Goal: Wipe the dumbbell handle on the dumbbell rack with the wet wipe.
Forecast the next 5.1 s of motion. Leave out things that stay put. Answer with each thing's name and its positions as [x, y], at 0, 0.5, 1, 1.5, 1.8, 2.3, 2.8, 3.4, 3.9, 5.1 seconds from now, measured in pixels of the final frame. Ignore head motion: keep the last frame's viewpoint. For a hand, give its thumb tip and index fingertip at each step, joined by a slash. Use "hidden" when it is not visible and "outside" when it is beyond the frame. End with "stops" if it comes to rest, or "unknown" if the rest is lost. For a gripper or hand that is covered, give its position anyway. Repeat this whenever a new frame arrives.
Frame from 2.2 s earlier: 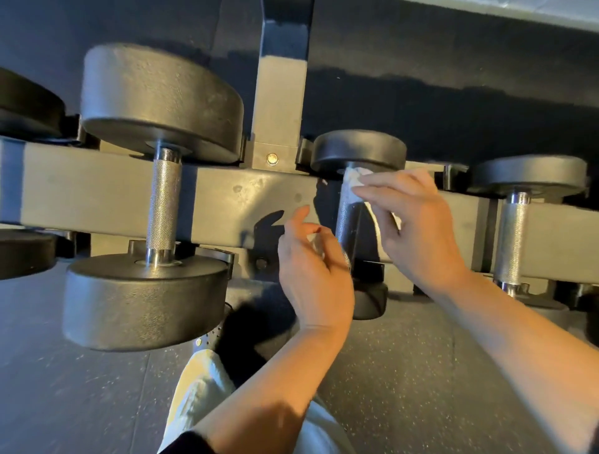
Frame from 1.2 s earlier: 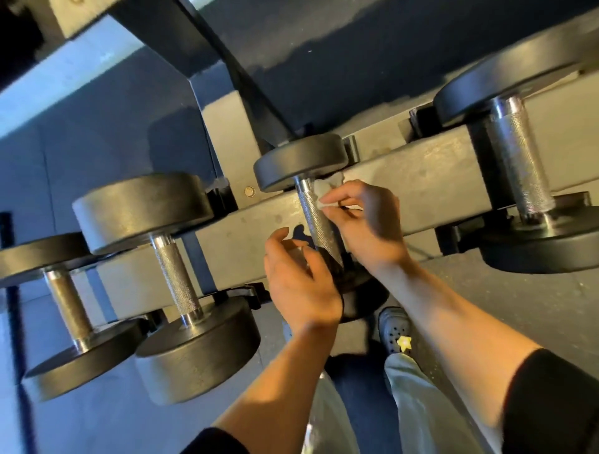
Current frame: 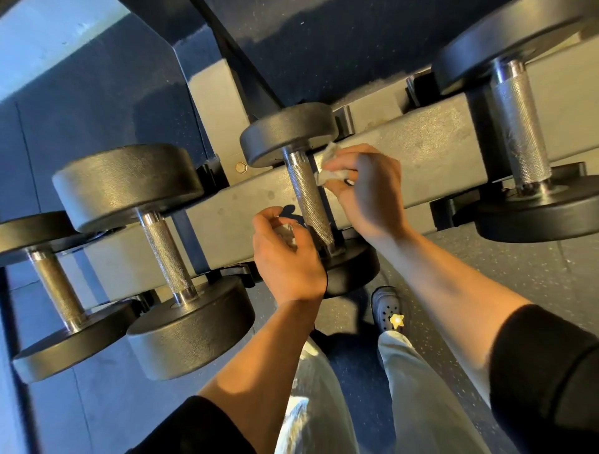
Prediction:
white wet wipe: [330, 168] [317, 169] [337, 220] [402, 185] [492, 126] [465, 108] [498, 184] [505, 123] [543, 63] [551, 149]
crumpled white wipe wad: [285, 234] [284, 235] [283, 235] [294, 233] hidden hidden hidden [480, 190] hidden [497, 156]
left hand: [291, 223]/[283, 210] [290, 226]/[284, 213] [291, 229]/[284, 213] [301, 222]/[293, 209] [391, 178]/[382, 149] [433, 138]/[427, 66] [443, 171]/[439, 99] [487, 190]/[476, 119] [488, 164]/[468, 110] [498, 169]/[480, 108]
right hand: [328, 177]/[328, 165] [308, 172]/[314, 153] [330, 218]/[327, 205] [386, 190]/[391, 176] [478, 134]/[483, 128] [485, 116]/[473, 111] [535, 191]/[498, 188] [555, 142]/[513, 143] [550, 79]/[534, 62] [561, 157]/[533, 142]

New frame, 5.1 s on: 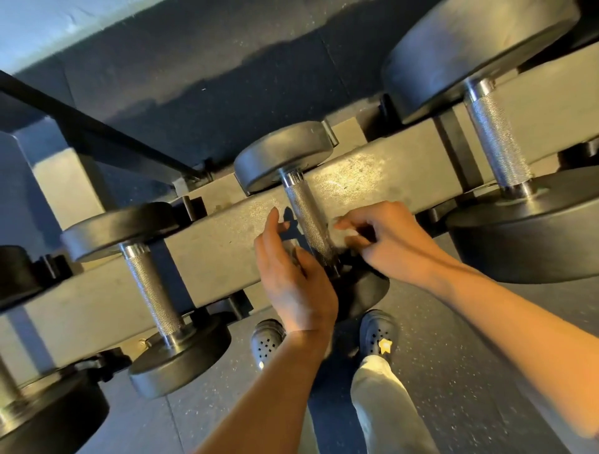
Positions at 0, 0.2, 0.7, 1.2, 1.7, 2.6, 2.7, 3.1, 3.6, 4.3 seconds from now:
white wet wipe: [343, 234] [318, 182] [331, 248] [344, 248] [296, 233] [376, 236] [384, 230] [327, 241] [335, 242] [311, 238]
crumpled white wipe wad: [291, 248] [291, 249] [286, 257] [282, 263] [278, 270] [287, 278] [283, 275] [286, 271] stops
left hand: [293, 259]/[273, 209] [295, 256]/[273, 209] [291, 255]/[269, 212] [286, 253]/[261, 221] [275, 278]/[264, 243] [285, 284]/[278, 247] [282, 280]/[276, 244] [290, 269]/[283, 234] [289, 268]/[284, 236] [288, 272]/[285, 241]
right hand: [350, 240]/[330, 229] [330, 192]/[317, 174] [336, 259]/[325, 257] [339, 249]/[339, 246] [316, 237]/[300, 237] [380, 239]/[361, 241] [383, 236]/[367, 220] [327, 234]/[317, 231] [329, 247]/[328, 229] [332, 241]/[331, 233]

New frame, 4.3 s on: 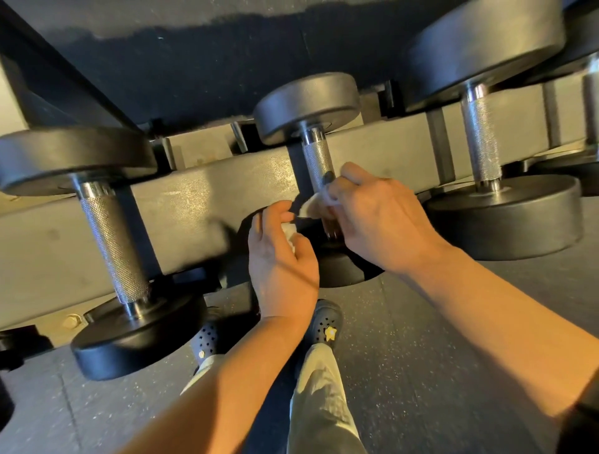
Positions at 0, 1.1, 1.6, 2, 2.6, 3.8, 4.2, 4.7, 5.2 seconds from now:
white wet wipe: [315, 205] [320, 216] [341, 200] [350, 215] [512, 124] [472, 178] [475, 108] [489, 177] [490, 108]
crumpled white wipe wad: [289, 234] [290, 233] [298, 235] [302, 235] [430, 164] hidden [451, 131] [475, 145] [524, 138]
left hand: [290, 237]/[288, 206] [291, 231]/[298, 215] [302, 229]/[305, 212] [301, 237]/[312, 211] [436, 161]/[443, 136] [433, 148]/[443, 75] [435, 147]/[455, 68] [457, 158]/[467, 76] [515, 144]/[520, 71]
right hand: [338, 210]/[338, 202] [322, 213]/[322, 219] [338, 200]/[337, 209] [362, 222]/[351, 214] [513, 130]/[512, 116] [499, 174]/[471, 172] [502, 116]/[483, 104] [510, 177]/[494, 173] [489, 115]/[494, 105]

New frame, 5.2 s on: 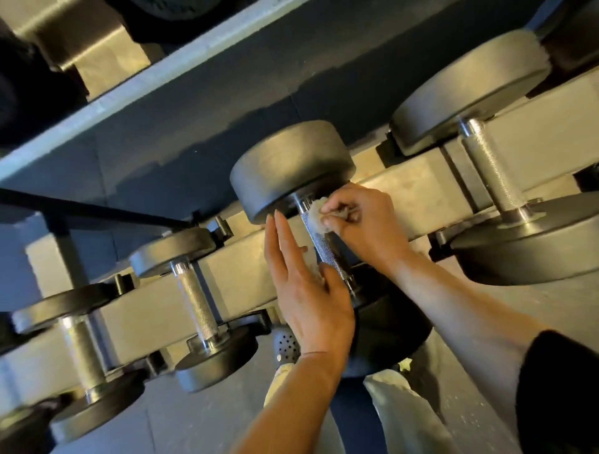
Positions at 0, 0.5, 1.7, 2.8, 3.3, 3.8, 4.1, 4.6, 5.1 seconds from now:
white wet wipe: [320, 215] [351, 233] [327, 233] [452, 154] [466, 159] [469, 153] [495, 178] [501, 144] [522, 164]
crumpled white wipe wad: [310, 260] [309, 265] [311, 264] hidden hidden hidden hidden hidden [506, 180]
left hand: [318, 261]/[271, 214] [313, 264]/[287, 215] [306, 273]/[296, 224] [398, 180]/[404, 113] [411, 186]/[410, 119] [413, 185]/[409, 118] [411, 189]/[409, 126] [436, 184]/[431, 113] [508, 185]/[473, 119]
right hand: [324, 220]/[322, 213] [341, 236]/[339, 227] [330, 241]/[326, 232] [474, 172]/[451, 160] [499, 190]/[463, 177] [500, 184]/[479, 179] [509, 179]/[495, 173] [497, 142]/[501, 126] [519, 170]/[523, 157]

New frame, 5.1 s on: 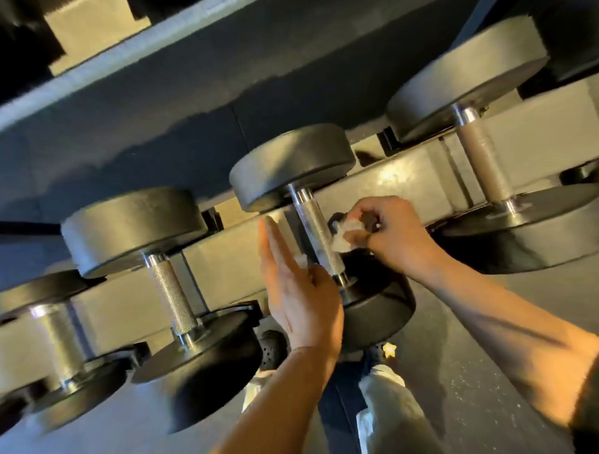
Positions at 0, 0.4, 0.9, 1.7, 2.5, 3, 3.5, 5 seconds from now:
white wet wipe: [346, 234] [321, 211] [345, 238] [343, 263] [442, 147] [477, 201] [466, 134] [514, 141]
crumpled white wipe wad: [301, 262] hidden hidden hidden hidden hidden hidden [499, 172]
left hand: [311, 263]/[270, 206] [302, 271]/[274, 216] [304, 270]/[281, 220] [315, 264]/[291, 216] [407, 182]/[409, 110] [418, 195]/[421, 122] [418, 203]/[420, 132] [483, 181]/[488, 106]
right hand: [346, 238]/[345, 228] [323, 221]/[318, 200] [343, 248]/[335, 218] [349, 264]/[350, 270] [462, 147]/[447, 155] [511, 198]/[473, 201] [508, 133]/[480, 130] [516, 136]/[510, 123]

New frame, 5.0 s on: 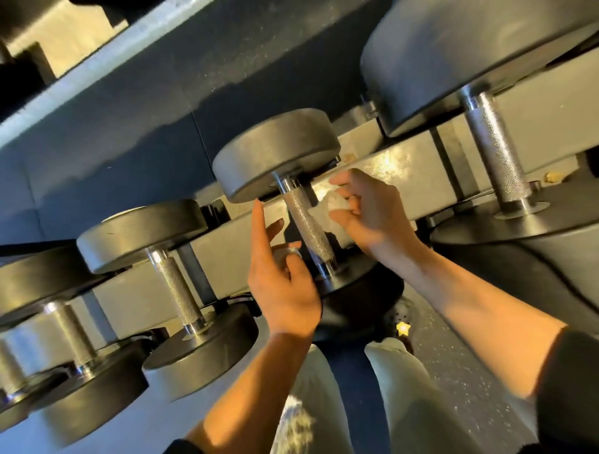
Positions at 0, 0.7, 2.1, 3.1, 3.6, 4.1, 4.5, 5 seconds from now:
white wet wipe: [331, 210] [331, 252] [454, 123] [495, 159] [523, 100] [529, 168] [533, 99] [516, 147]
crumpled white wipe wad: [285, 255] [281, 262] hidden hidden hidden [514, 166] hidden hidden
left hand: [285, 256]/[258, 201] [287, 254]/[269, 208] [391, 166]/[394, 86] [399, 185]/[399, 102] [439, 184]/[399, 131] [514, 175]/[475, 102] [519, 170]/[505, 96] [522, 174]/[492, 111]
right hand: [331, 206]/[330, 191] [340, 250]/[326, 240] [478, 142]/[458, 141] [532, 157]/[504, 156] [546, 112]/[535, 89] [543, 180]/[539, 176] [526, 111]/[542, 87] [520, 167]/[503, 144]

